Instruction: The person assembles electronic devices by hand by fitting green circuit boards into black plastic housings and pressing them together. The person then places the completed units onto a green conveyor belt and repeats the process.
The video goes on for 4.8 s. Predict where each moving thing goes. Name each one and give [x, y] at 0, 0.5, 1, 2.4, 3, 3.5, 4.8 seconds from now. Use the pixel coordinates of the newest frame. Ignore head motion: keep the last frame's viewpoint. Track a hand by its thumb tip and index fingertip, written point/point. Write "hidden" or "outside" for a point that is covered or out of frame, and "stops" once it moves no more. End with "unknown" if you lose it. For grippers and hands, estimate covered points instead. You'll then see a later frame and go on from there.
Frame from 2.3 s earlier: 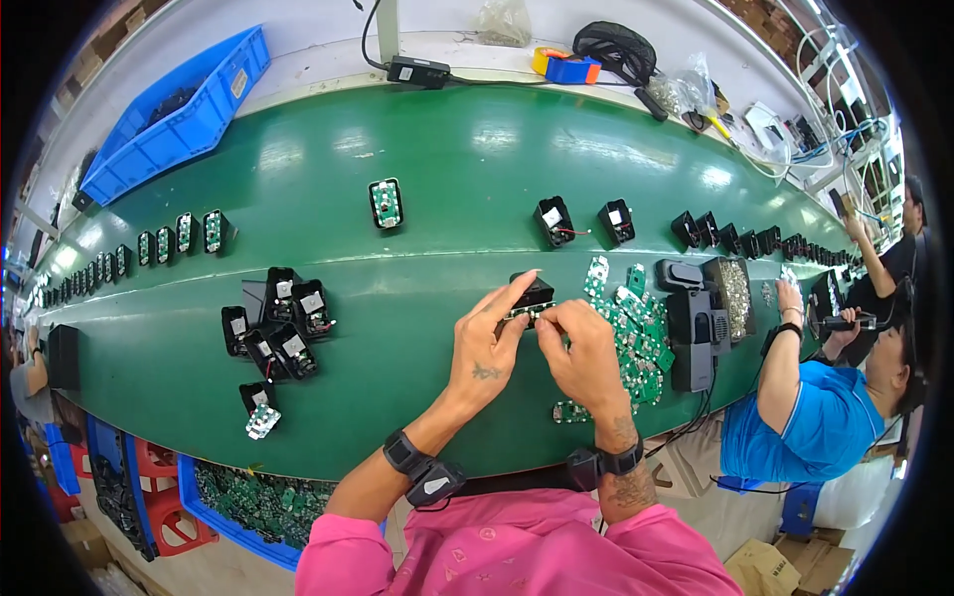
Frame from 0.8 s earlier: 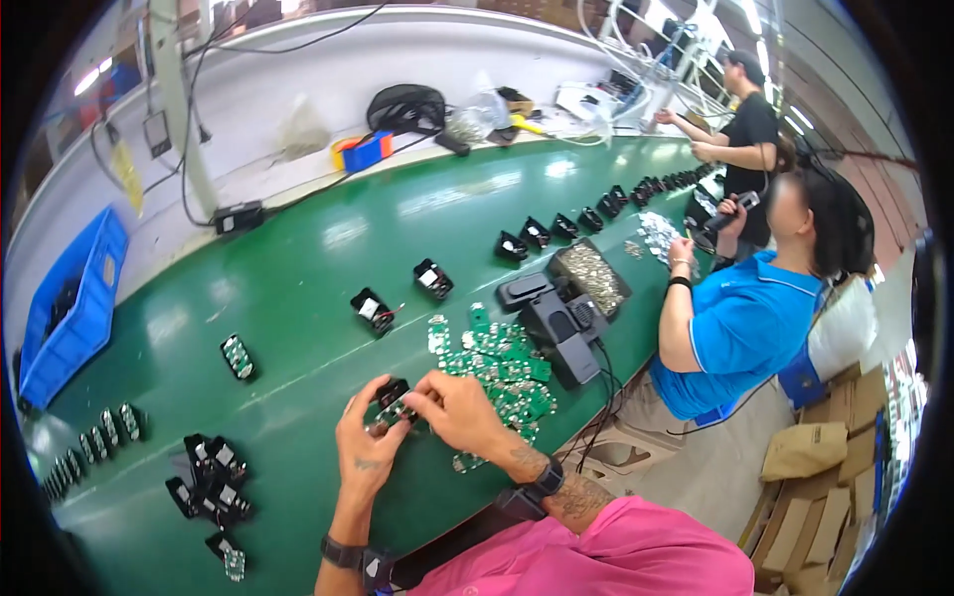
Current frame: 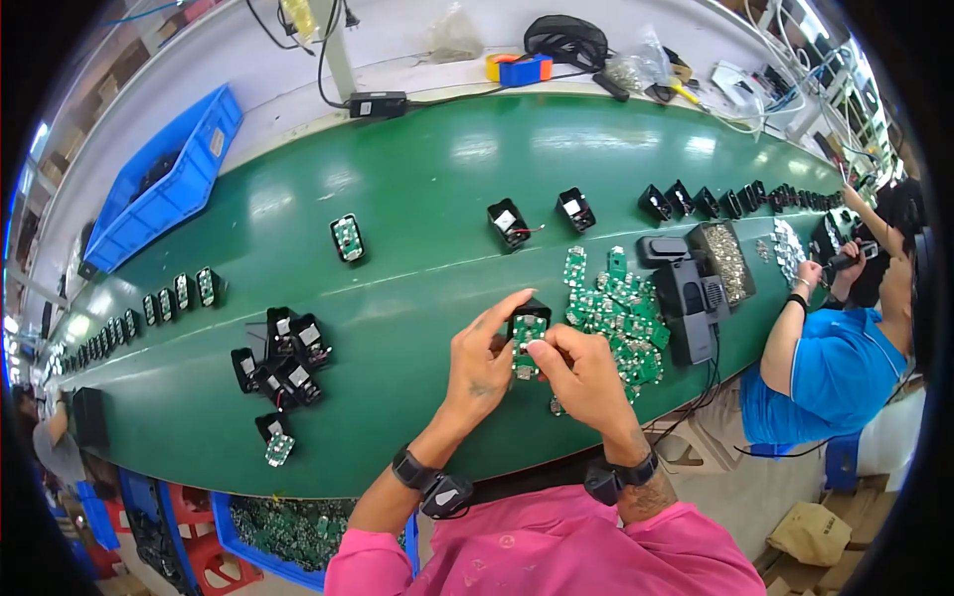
black plastic housing: [529, 320] [531, 320] [517, 326] [468, 296] [393, 230] stops
green circuit board: [526, 346] [531, 327] [517, 326] [470, 294] [392, 229] stops
black plastic housing: [508, 223] [508, 223] [508, 223] [508, 223] [508, 223] [462, 261] [477, 310]
green circuit board: [575, 267] [575, 267] [575, 267] [575, 267] [575, 267] [568, 247] [487, 320]
left hand: [516, 342]/[521, 291] [515, 337]/[522, 295] [505, 321]/[509, 297] [461, 285]/[466, 270] [475, 230]/[429, 182] [494, 276]/[480, 237] [490, 328]/[467, 274]
right hand: [534, 344]/[541, 362] [538, 324]/[552, 343] [523, 327]/[518, 289] [495, 299]/[490, 271] [597, 270]/[604, 249] [571, 243]/[579, 230] [503, 317]/[507, 286]

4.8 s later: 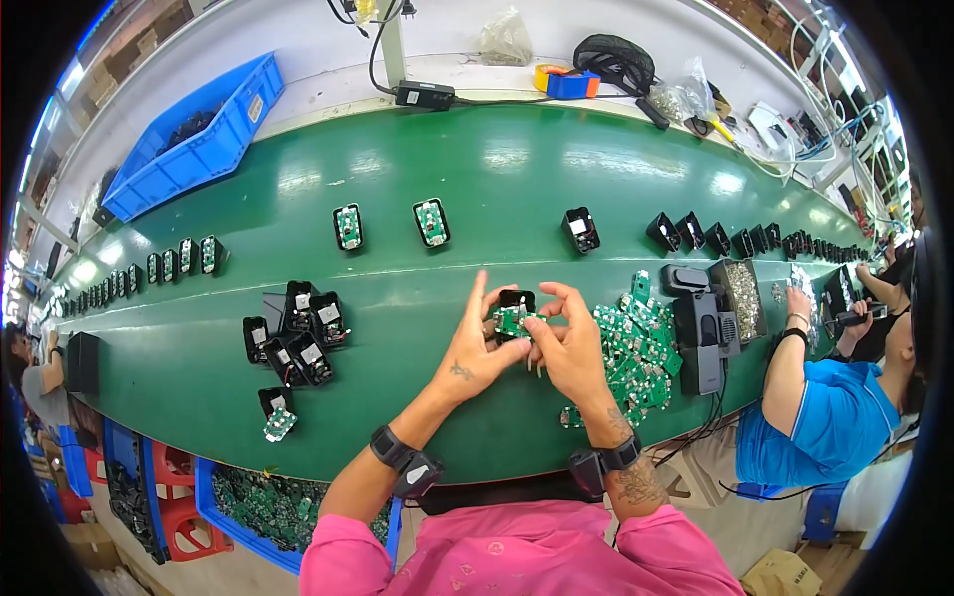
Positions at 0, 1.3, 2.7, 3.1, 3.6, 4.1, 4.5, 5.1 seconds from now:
black plastic housing: [514, 310] [508, 300] [512, 310] [511, 305] [506, 321] [494, 300] [500, 314] [475, 246]
green circuit board: [516, 322] [510, 316] [518, 314] [515, 309] [515, 325] [498, 313] [501, 314] [473, 246]
left hand: [516, 331]/[502, 274] [502, 325]/[507, 286] [511, 328]/[503, 283] [528, 326]/[522, 280] [515, 325]/[514, 280] [489, 318]/[494, 272] [492, 308]/[493, 282] [461, 241]/[460, 225]
right hand: [530, 322]/[539, 292] [520, 330]/[528, 333] [533, 316]/[540, 321] [534, 313]/[530, 319] [535, 307]/[541, 324] [518, 300]/[525, 314] [510, 305]/[517, 288] [522, 301]/[528, 276]

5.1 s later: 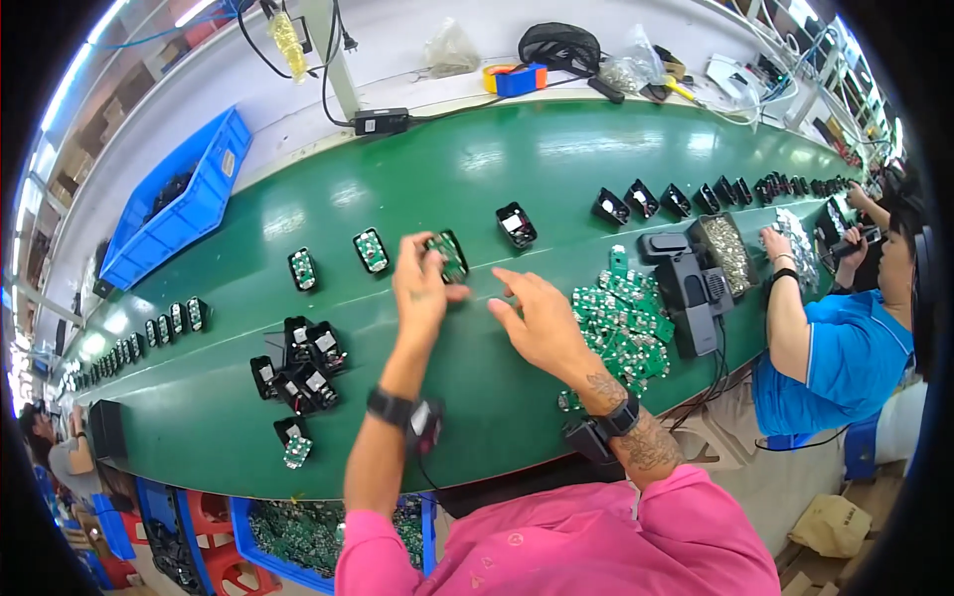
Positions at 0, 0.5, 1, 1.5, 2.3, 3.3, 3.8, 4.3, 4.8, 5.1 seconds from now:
black plastic housing: [446, 256] [403, 239] stops
green circuit board: [444, 256] [403, 237] stops
black plastic housing: [516, 225] [516, 225] [460, 330] [481, 336] [474, 321] [473, 317] [479, 318] [469, 310] [488, 320] [487, 326]
green circuit board: [617, 261] [609, 260] [604, 225] [516, 295] [480, 328] [484, 330] [488, 333] [476, 324] [494, 327] [486, 352]
left hand: [433, 254]/[430, 239] [520, 253]/[480, 200] [441, 308]/[455, 301] [494, 328]/[501, 331] [498, 346]/[483, 292] [492, 339]/[485, 296] [493, 343]/[493, 301] [473, 334]/[453, 286] [488, 355]/[472, 301] [482, 351]/[479, 310]
right hand: [498, 299]/[500, 274] [604, 264]/[627, 268] [596, 238]/[609, 236] [533, 298]/[539, 284] [522, 345]/[500, 333] [507, 335]/[512, 336] [509, 339]/[515, 339] [497, 325]/[506, 321] [499, 328]/[493, 337] [490, 330]/[498, 353]

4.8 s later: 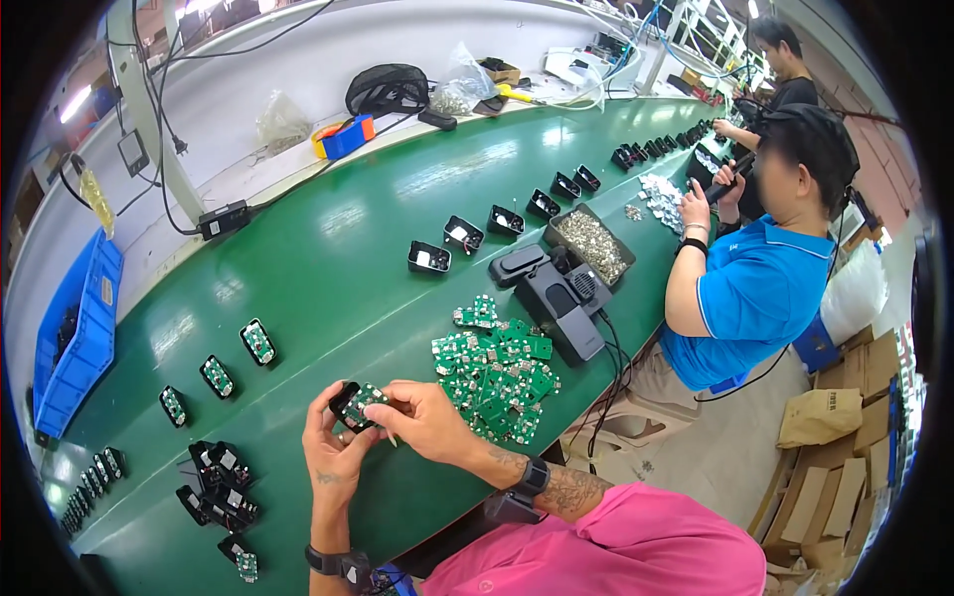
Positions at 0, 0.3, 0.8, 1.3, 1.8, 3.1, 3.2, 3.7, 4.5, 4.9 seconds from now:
black plastic housing: [352, 404] [353, 410] [324, 417] [311, 441] [301, 426] [275, 467] [283, 472] [257, 475] [240, 451] [245, 362]
green circuit board: [362, 407] [362, 435] [328, 431] [310, 441] [300, 427] hidden hidden hidden [239, 451] [243, 361]
left hand: [373, 431]/[340, 384] [367, 428]/[350, 391] [355, 421]/[336, 374] [354, 412]/[348, 386] [338, 402]/[329, 380] [307, 406]/[344, 373] [309, 405]/[348, 379] [300, 419]/[343, 391] [315, 390]/[319, 384] [319, 388]/[326, 387]
right hand: [370, 405]/[370, 413] [360, 411]/[379, 427] [371, 407]/[384, 413] [365, 406]/[364, 386] [350, 395]/[333, 370] [364, 425]/[352, 366] [361, 437]/[345, 388] [365, 435]/[348, 383] [346, 366]/[333, 331] [302, 324]/[300, 305]

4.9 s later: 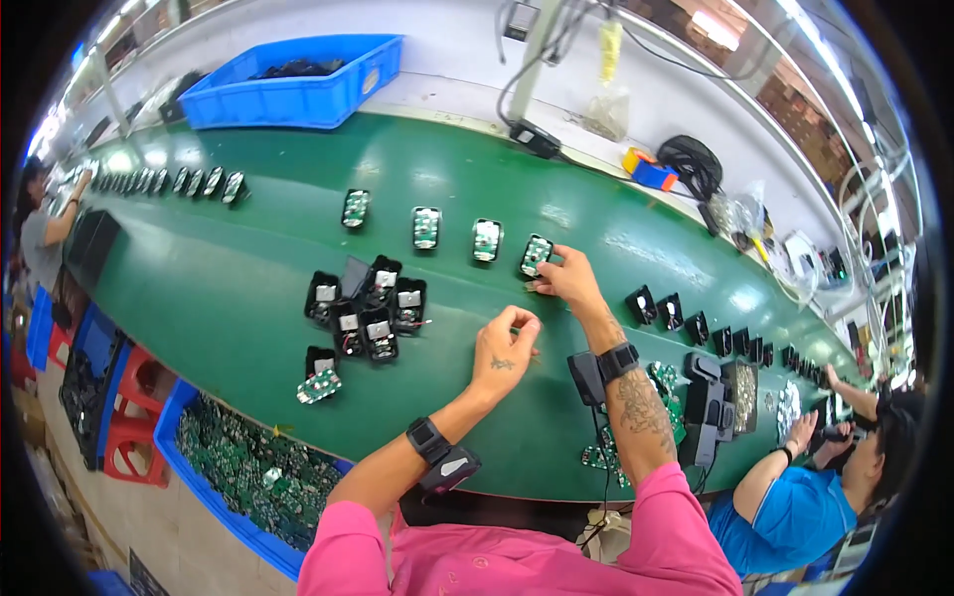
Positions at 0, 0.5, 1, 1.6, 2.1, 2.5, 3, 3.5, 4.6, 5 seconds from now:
black plastic housing: [537, 256] [564, 254] stops
green circuit board: [537, 255] [565, 253] stops
black plastic housing: [641, 305] [620, 303] [537, 356] [546, 373] [544, 371] [545, 373] [557, 380] [549, 385] [565, 368] [565, 362]
green circuit board: hidden hidden [664, 374] [613, 379] [584, 379] [580, 375] [582, 372] [582, 383] [572, 379] [569, 376]
left hand: [531, 322]/[530, 325] [560, 361]/[555, 333] [554, 371]/[556, 363] [573, 386]/[573, 378] [559, 385]/[561, 377] [554, 387]/[559, 378] [572, 402]/[570, 351] [555, 390]/[570, 360] [566, 387]/[573, 346] [560, 381]/[578, 343]
right hand: [536, 266]/[540, 250] [612, 316]/[630, 288] [660, 388]/[677, 367] [636, 382]/[622, 383] [592, 395]/[591, 383] [580, 397]/[588, 379] [576, 404]/[592, 375] [601, 393]/[610, 377] [580, 389]/[582, 384] [576, 392]/[578, 393]

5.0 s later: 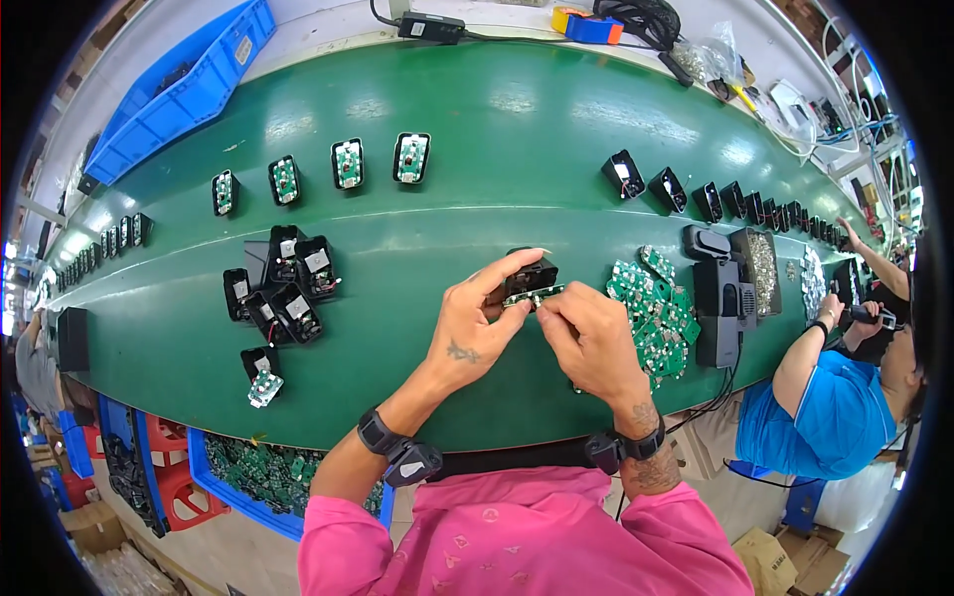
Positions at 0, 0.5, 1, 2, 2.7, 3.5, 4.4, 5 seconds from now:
black plastic housing: [528, 276] [526, 279] [540, 285] [535, 278] [508, 283] [466, 157] stops
green circuit board: [534, 295] [529, 300] [537, 297] [534, 295] [508, 283] [466, 155] stops
black plastic housing: [297, 313] [297, 313] [297, 313] [297, 313] [297, 313] [297, 313] [519, 364] [531, 334]
green circuit board: hidden hidden hidden hidden hidden hidden [634, 256] [567, 342]
left hand: [524, 303]/[534, 251] [524, 309]/[542, 260] [534, 323]/[538, 259] [507, 302]/[526, 247] [492, 273]/[497, 250] [325, 357]/[277, 311] [518, 373]/[529, 358] [540, 344]/[543, 337]
right hand: [547, 313]/[550, 314] [544, 313]/[548, 316] [549, 298]/[552, 297] [540, 289]/[555, 310] [511, 272]/[505, 243] [557, 190]/[570, 167] [624, 258]/[635, 257] [599, 319]/[591, 325]

